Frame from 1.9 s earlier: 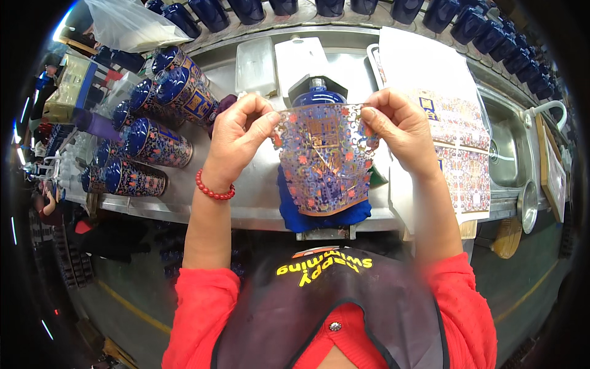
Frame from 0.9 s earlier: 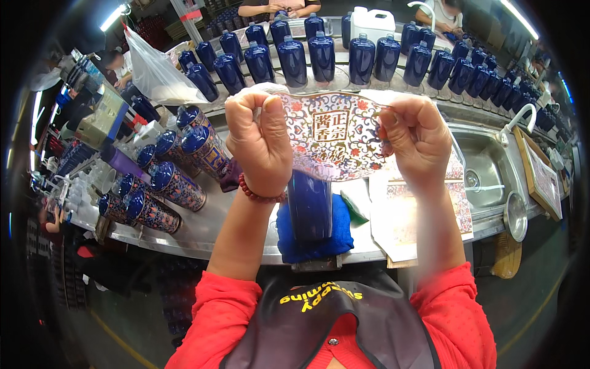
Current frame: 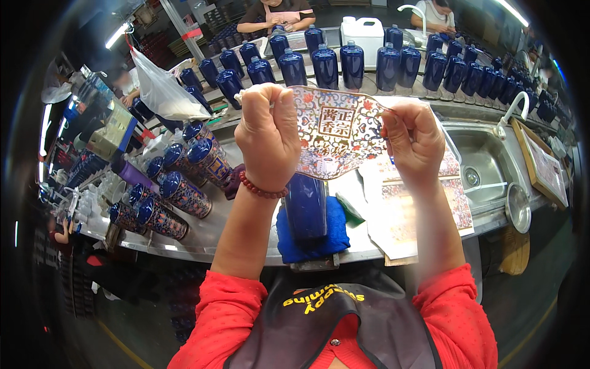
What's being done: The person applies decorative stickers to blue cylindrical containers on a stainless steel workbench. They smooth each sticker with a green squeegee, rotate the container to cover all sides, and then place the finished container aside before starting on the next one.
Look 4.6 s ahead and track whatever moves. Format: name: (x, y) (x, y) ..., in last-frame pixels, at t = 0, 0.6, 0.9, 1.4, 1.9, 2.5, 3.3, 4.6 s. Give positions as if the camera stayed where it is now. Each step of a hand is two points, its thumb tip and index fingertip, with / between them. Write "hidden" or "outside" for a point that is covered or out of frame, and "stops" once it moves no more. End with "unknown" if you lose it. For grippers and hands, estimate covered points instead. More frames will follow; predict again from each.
floral sticker with square four-character emblem: (337, 131) (365, 134) (375, 136) (407, 110) (468, 159) (468, 167) (474, 169) (474, 169)
green squeegee: (350, 210) (350, 210) (350, 210) (350, 210) (350, 210) (350, 210) (381, 169) hidden
left hand: (291, 92)/(281, 98) (327, 84)/(315, 92) (337, 85)/(327, 92) (379, 39)/(364, 36) (321, 68)/(310, 63) (260, 152)/(257, 139) (284, 229)/(279, 211) (286, 228)/(280, 215)
right hand: (381, 116)/(386, 110) (387, 156)/(354, 142) (374, 153)/(369, 153) (422, 109)/(413, 110) (471, 165)/(474, 169) (461, 144)/(465, 142) (388, 169)/(385, 158) (406, 138)/(390, 130)

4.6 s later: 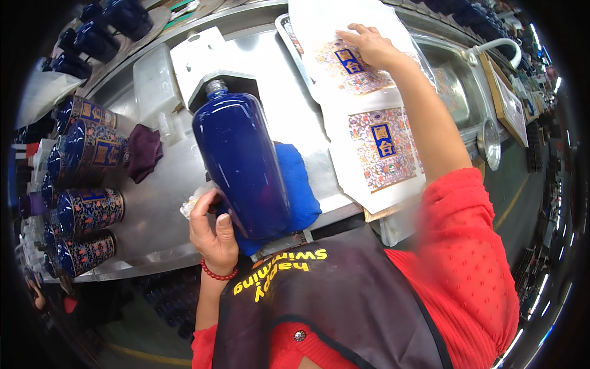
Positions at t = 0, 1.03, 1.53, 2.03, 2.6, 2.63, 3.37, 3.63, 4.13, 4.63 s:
floral sticker with blue and gold label: (350, 63) (350, 63) (364, 52) (362, 65) (331, 174) (330, 177) (301, 194) (302, 200) (296, 210) (299, 204)
blue ceramic bottle: (242, 161) (243, 158) (241, 147) (245, 152) (246, 142) stops
left hand: (226, 213)/(211, 190) (266, 220)/(217, 178) (258, 216)/(205, 172) (267, 214)/(219, 182) (342, 219)/(308, 144) (337, 223)/(304, 161) (278, 246)/(290, 206) (275, 250)/(274, 223) (298, 230)/(299, 211) (288, 237)/(281, 222)
right hand: (363, 45)/(340, 34) (361, 34)/(361, 32) (371, 23)/(374, 19) (383, 25)/(397, 23) (375, 131)/(428, 137) (375, 145)/(428, 153) (359, 190)/(383, 204) (357, 197)/(384, 209) (362, 208)/(387, 210) (349, 223)/(371, 217)

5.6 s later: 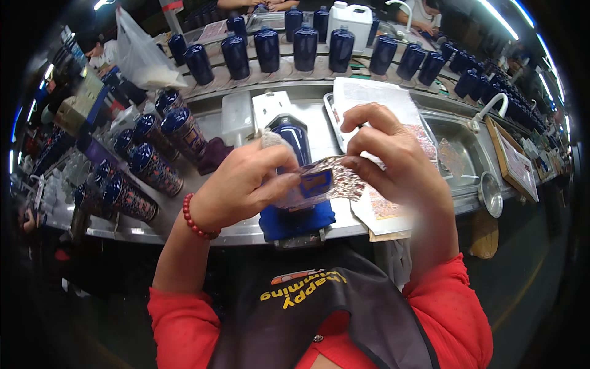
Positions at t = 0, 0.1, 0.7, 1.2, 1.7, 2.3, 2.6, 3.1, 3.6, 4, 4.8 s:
floral sticker with blue and gold label: (319, 183) (316, 182) (317, 178) (312, 177) (330, 169) (325, 178) (315, 186) (299, 191) (298, 175) stops
left hand: (294, 182)/(289, 175) (292, 180)/(286, 175) (289, 189)/(286, 182) (280, 180)/(279, 168) (317, 175)/(313, 150) (311, 180)/(299, 174) (291, 186)/(280, 177) (276, 161)/(265, 165) (273, 142)/(273, 156) (271, 163)/(265, 159) (268, 163)/(263, 159)
right hand: (344, 165)/(357, 158) (346, 161)/(359, 154) (347, 149)/(361, 143) (341, 151)/(356, 144) (333, 154)/(345, 146) (341, 156)/(354, 149) (345, 171)/(360, 162) (320, 155)/(337, 153) (315, 143)/(324, 145) (315, 139)/(324, 144) (317, 138)/(326, 143)

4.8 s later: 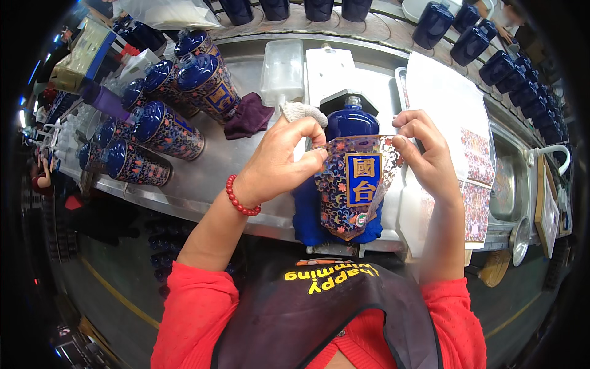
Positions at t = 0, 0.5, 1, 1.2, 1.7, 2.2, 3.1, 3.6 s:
floral sticker with blue and gold label: (361, 183) (360, 181) (361, 181) (359, 181) (358, 175) (352, 168) stops
left hand: (322, 157)/(315, 149) (317, 146)/(316, 141) (314, 132)/(317, 140) (320, 136)/(319, 142) (318, 128)/(310, 132) (313, 114)/(310, 104) (335, 207)/(326, 135) (345, 199)/(329, 126)
right hand: (392, 138)/(400, 146) (392, 138)/(397, 146) (391, 138)/(392, 143) (390, 140)/(387, 145) (391, 132)/(390, 140) (402, 129)/(380, 142) (385, 173)/(371, 163) (387, 168)/(377, 169)

